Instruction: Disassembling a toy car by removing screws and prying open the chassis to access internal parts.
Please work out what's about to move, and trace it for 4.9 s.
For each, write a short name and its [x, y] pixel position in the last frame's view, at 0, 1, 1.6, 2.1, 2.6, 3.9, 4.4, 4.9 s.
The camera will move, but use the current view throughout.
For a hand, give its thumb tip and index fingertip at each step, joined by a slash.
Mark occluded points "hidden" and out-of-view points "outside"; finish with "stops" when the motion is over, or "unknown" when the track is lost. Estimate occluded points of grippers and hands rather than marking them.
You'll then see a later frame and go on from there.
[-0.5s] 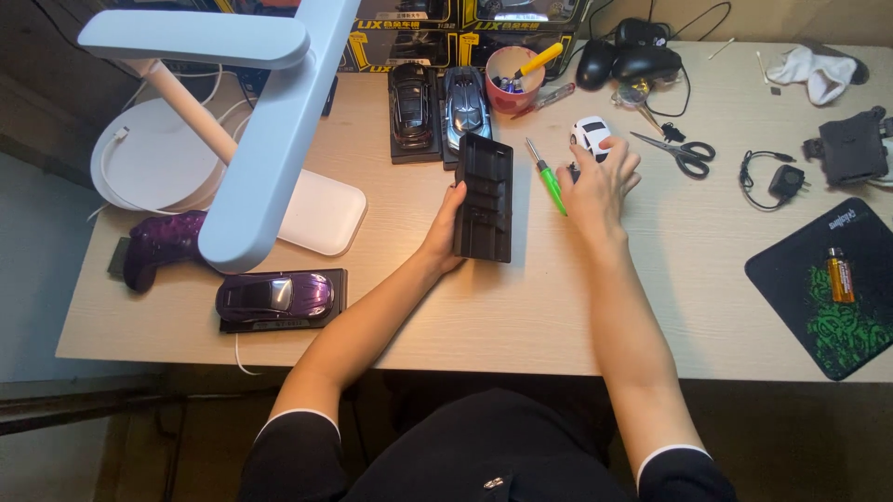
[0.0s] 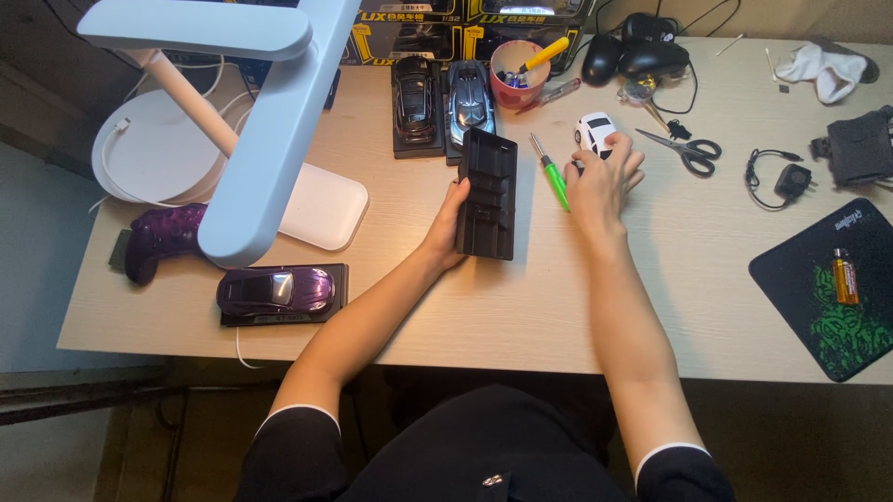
right hand: [570, 169]/[577, 163] [499, 184]/[502, 179] [502, 182]/[499, 182] [501, 184]/[492, 183] [500, 183]/[496, 177] [501, 188]/[512, 186] [502, 200]/[508, 188] [498, 200]/[502, 192]

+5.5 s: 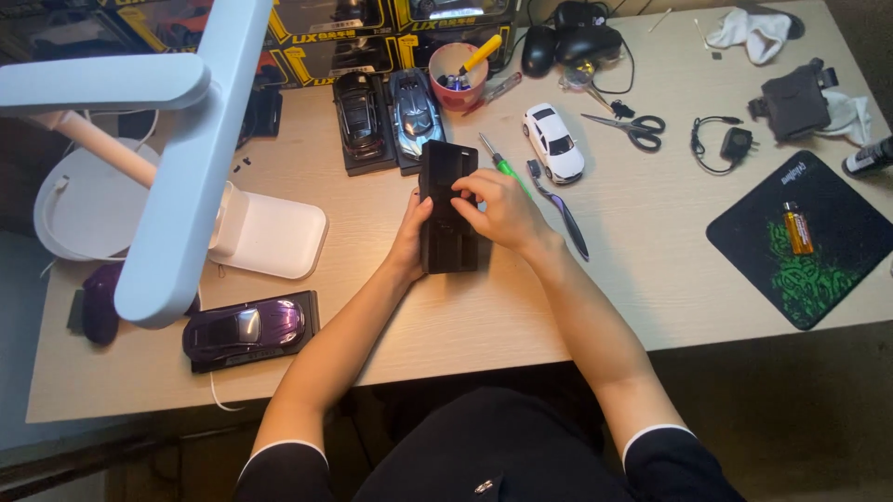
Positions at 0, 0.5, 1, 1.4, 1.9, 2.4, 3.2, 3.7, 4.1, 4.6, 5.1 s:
right hand: [456, 200]/[454, 189] [457, 201]/[456, 186] [461, 205]/[463, 196] [463, 205]/[460, 199] [456, 200]/[459, 188] [455, 192]/[453, 187] [463, 200]/[462, 196] [464, 195]/[473, 205] [459, 200]/[470, 201] [462, 207]/[456, 198] [455, 203]/[456, 192]

